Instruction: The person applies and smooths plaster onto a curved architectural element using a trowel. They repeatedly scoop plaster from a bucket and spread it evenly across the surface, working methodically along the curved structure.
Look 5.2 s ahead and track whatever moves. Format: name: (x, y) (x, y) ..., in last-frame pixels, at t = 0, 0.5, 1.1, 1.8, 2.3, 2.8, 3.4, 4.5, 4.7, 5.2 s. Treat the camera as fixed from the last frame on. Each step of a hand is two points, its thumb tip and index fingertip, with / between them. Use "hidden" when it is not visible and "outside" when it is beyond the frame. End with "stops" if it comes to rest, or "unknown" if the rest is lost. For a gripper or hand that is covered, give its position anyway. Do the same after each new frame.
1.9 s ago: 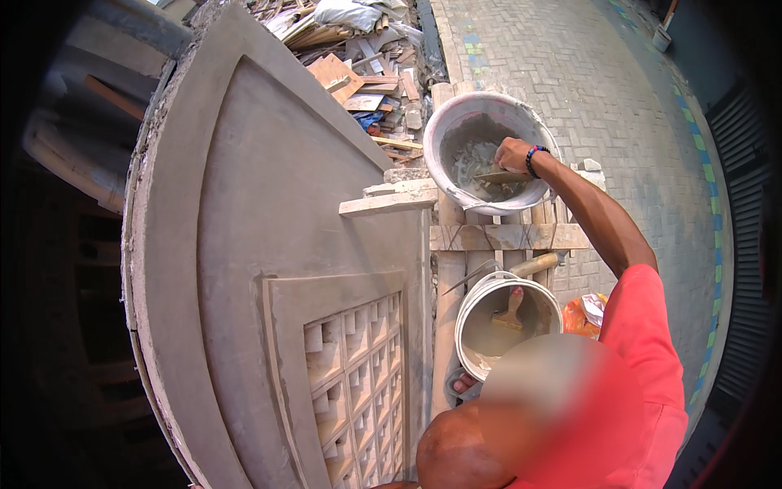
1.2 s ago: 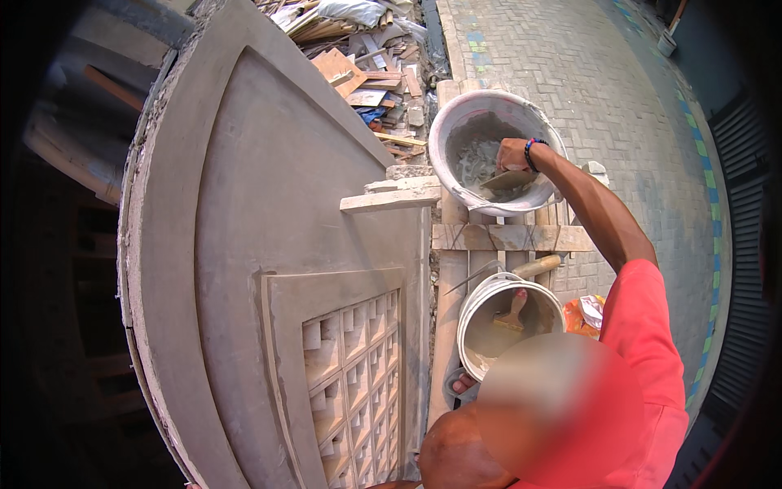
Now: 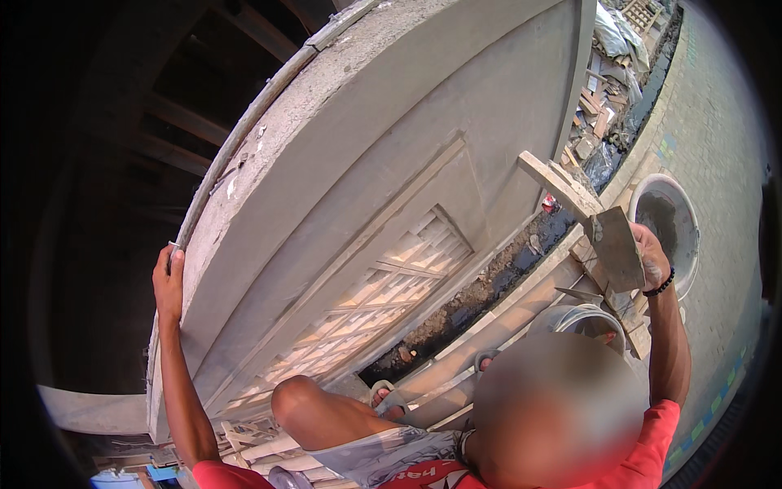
small rectangular plastering trowel: (616, 249) (400, 255) (393, 246) (400, 241) (414, 233) (404, 231) (443, 196) (495, 157) (496, 152) (485, 148)
left hand: (178, 252)/(177, 249) (187, 241)/(184, 238) (190, 241)/(184, 231) (188, 240)/(182, 231) (188, 242)/(184, 231) (188, 242)/(183, 231) (188, 240)/(184, 230) (178, 248)/(178, 241) stops
right hand: (633, 249)/(601, 225) (404, 259)/(404, 238) (400, 255)/(394, 236) (405, 250)/(399, 227) (415, 234)/(414, 210) (404, 228)/(411, 215) (440, 190)/(450, 175) (504, 150)/(495, 137) (504, 149)/(496, 134) (493, 147)/(484, 134)

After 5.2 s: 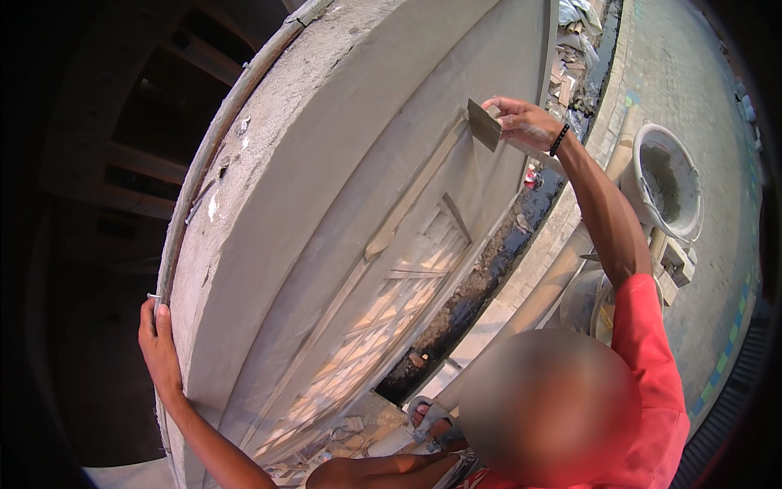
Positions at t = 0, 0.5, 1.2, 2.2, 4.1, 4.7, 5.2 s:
small rectangular plastering trowel: (484, 126) (481, 130) (499, 128) (436, 201) (492, 134) (426, 210) (491, 153)
left hand: (159, 305)/(157, 297) (158, 307)/(157, 306) (157, 308)/(158, 307) (156, 309)/(156, 306) (149, 320)/(151, 314) (152, 315)/(155, 310) (155, 313)/(156, 309)
right hand: (493, 123)/(479, 111) (487, 130)/(473, 119) (509, 124)/(503, 108) (453, 183)/(451, 172) (498, 125)/(490, 114) (439, 194)/(433, 183) (497, 135)/(490, 140)

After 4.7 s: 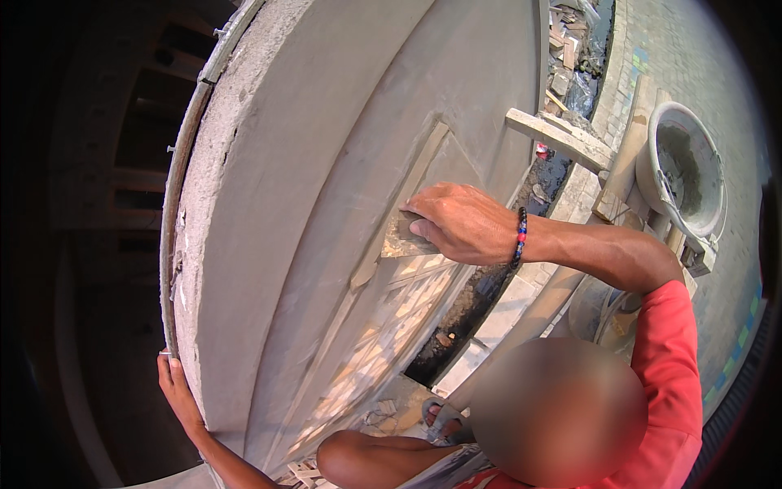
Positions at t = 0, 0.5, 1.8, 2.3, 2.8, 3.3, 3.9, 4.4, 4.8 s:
small rectangular plastering trowel: (408, 235) (480, 155) (383, 295) (432, 280) (412, 269) (404, 305) (407, 299) (380, 294) (340, 368)
left hand: (171, 358)/(174, 350) (172, 357)/(174, 350) (179, 336)/(173, 323) (178, 335)/(172, 318) (177, 335)/(170, 318) (177, 337)/(173, 321) (178, 339)/(169, 321) (174, 358)/(180, 347) (179, 340)/(171, 321)
right hand: (419, 217)/(414, 202) (485, 135)/(478, 139) (391, 304)/(391, 281) (428, 285)/(432, 257) (405, 265)/(407, 261) (403, 306)/(397, 284) (411, 300)/(403, 275) (377, 293)/(376, 269) (344, 369)/(337, 347)

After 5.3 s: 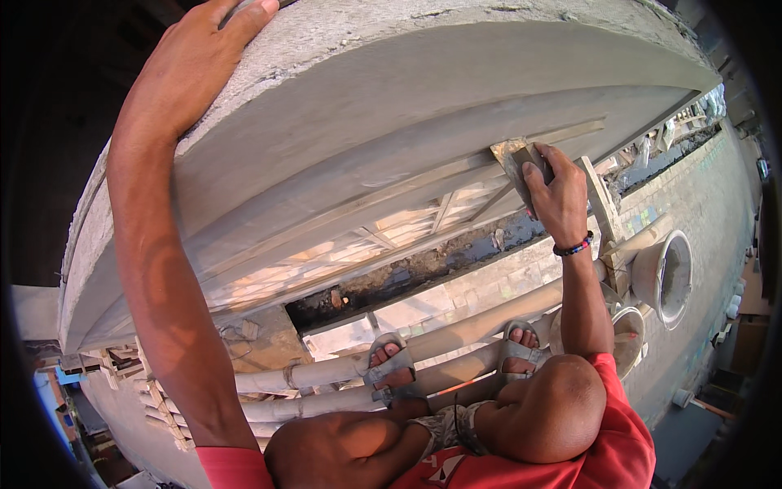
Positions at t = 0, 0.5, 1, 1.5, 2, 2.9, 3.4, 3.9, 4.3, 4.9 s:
small rectangular plastering trowel: (522, 172) (457, 189) (506, 203) (476, 205) (460, 244) (383, 238) (397, 247) (402, 207) (515, 167) (412, 206)
left hand: (268, 9)/(232, 6) (262, 10)/(228, 6) (267, 6)/(238, 5) (260, 16)/(229, 8) (260, 5)/(245, 19) (260, 14)/(253, 34) (254, 16)/(253, 38) (255, 13)/(252, 49) (261, 23)/(258, 50) (269, 0)/(247, 21)
right hand: (531, 165)/(539, 145) (466, 190)/(476, 175) (515, 189)/(510, 179) (483, 194)/(479, 193) (476, 236)/(455, 215) (388, 249)/(392, 220) (404, 257)/(397, 226) (425, 206)/(396, 186) (535, 167)/(512, 143) (443, 203)/(406, 188)

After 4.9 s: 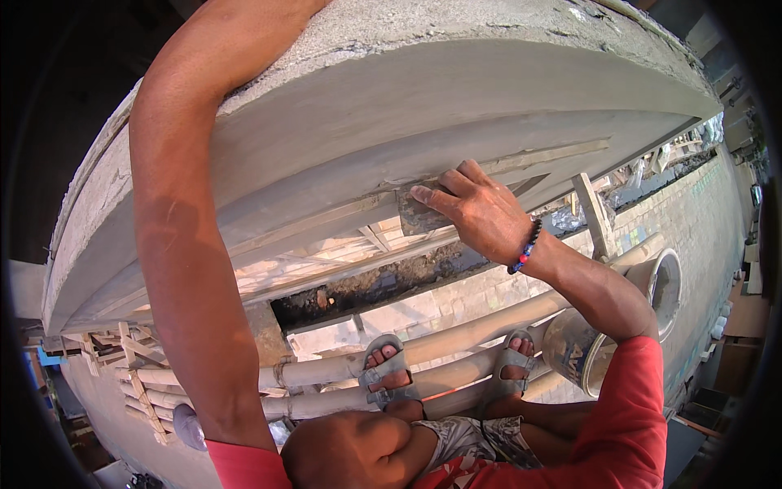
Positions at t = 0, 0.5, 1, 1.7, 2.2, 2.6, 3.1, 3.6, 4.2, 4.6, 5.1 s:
small rectangular plastering trowel: (426, 208) (506, 191) (412, 213) (573, 174) (534, 169) (595, 163) (510, 219) (368, 220) (393, 233) (387, 217) (437, 214)
left hand: outside outside/(286, 6) outside outside outside outside outside outside outside/(314, 19) outside/(316, 32) outside/(314, 19)
right hand: (457, 207)/(422, 189) (533, 196)/(512, 177) (440, 209)/(406, 193) (592, 179)/(577, 156) (554, 166)/(536, 149) (603, 165)/(594, 144) (522, 220)/(508, 196) (367, 235)/(374, 213) (419, 241)/(390, 228) (418, 221)/(384, 199) (467, 217)/(436, 190)

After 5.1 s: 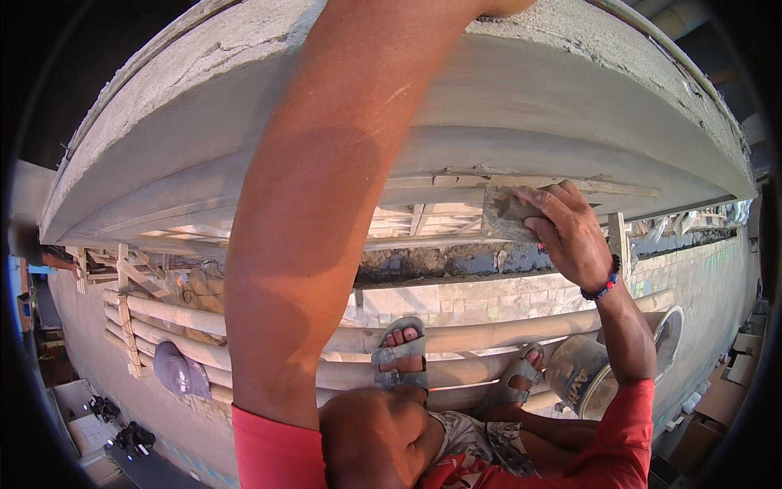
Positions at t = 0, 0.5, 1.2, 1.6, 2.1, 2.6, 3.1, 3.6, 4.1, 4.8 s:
small rectangular plastering trowel: (513, 211) (531, 202) (534, 200) (475, 203) (571, 200) (627, 208) (646, 215) (610, 237) (582, 219) (450, 241)
left hand: outside outside outside/(479, 2) outside outside outside outside outside outside outside
right hand: (538, 223)/(520, 189) (550, 212)/(538, 181) (554, 203)/(540, 180) (504, 212)/(483, 186) (588, 206)/(577, 184) (639, 215)/(632, 194) (651, 216)/(650, 196) (624, 244)/(616, 226) (595, 217)/(593, 212) (451, 253)/(458, 227)

